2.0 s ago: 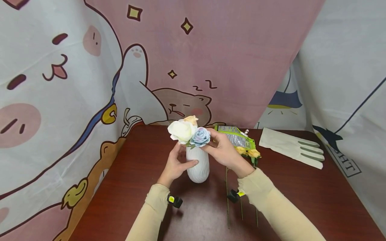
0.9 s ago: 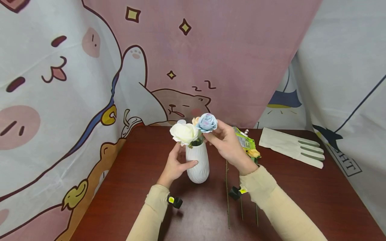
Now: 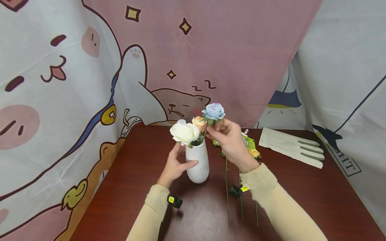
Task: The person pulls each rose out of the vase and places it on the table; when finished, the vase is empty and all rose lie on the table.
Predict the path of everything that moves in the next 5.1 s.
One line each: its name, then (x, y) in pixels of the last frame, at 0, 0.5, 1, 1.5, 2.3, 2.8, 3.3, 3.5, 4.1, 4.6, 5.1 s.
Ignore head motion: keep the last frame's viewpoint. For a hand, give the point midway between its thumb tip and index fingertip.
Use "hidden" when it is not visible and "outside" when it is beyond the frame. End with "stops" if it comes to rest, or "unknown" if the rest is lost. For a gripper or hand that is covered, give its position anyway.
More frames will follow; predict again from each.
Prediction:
light blue rose: (214, 112) (215, 106) (216, 99) (224, 93) (256, 79) (284, 73) (285, 86) (277, 100) (272, 131) (268, 146) (265, 152)
right hand: (215, 130) (212, 125) (212, 121) (218, 114) (242, 97) (266, 90) (274, 103) (271, 116) (273, 147) (271, 162) (268, 167)

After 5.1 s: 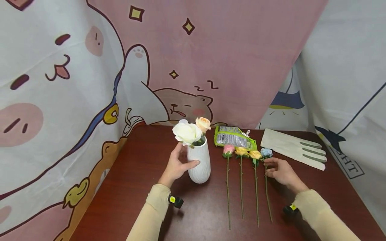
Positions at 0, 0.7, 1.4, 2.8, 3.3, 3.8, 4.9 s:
peach rose: (203, 124) (203, 124) (203, 124) (203, 123) (205, 117) (209, 113) (214, 98)
right hand: (270, 168) (272, 164) (242, 152) (199, 133) (204, 129) (205, 128) (208, 120)

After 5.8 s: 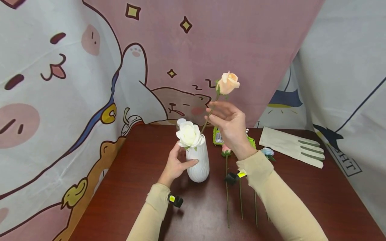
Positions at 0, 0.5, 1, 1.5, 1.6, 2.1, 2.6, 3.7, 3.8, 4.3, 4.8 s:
peach rose: (228, 84) (246, 75) (264, 67) (287, 66) (289, 68) (287, 88) (280, 116) (279, 148) (280, 152) (279, 155) (280, 156)
right hand: (215, 109) (229, 100) (244, 92) (266, 89) (270, 91) (277, 109) (278, 136) (287, 168) (286, 170) (283, 169) (251, 153)

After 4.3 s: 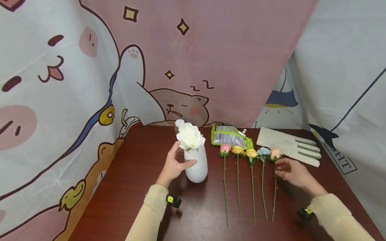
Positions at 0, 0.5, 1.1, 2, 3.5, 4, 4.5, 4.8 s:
white rose: (191, 137) (191, 137) (191, 137) (190, 136) (200, 112) (204, 108) (208, 102) (213, 99)
right hand: (280, 168) (249, 153) (207, 140) (195, 143) (201, 130) (201, 129) (206, 125) (207, 126)

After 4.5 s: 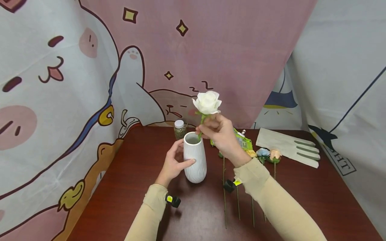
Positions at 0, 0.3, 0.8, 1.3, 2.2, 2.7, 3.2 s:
white rose: (207, 103) (211, 100) (219, 90) (232, 78) (282, 61) (301, 73) (298, 99)
right hand: (205, 126) (206, 126) (208, 118) (218, 108) (255, 90) (278, 102) (289, 126)

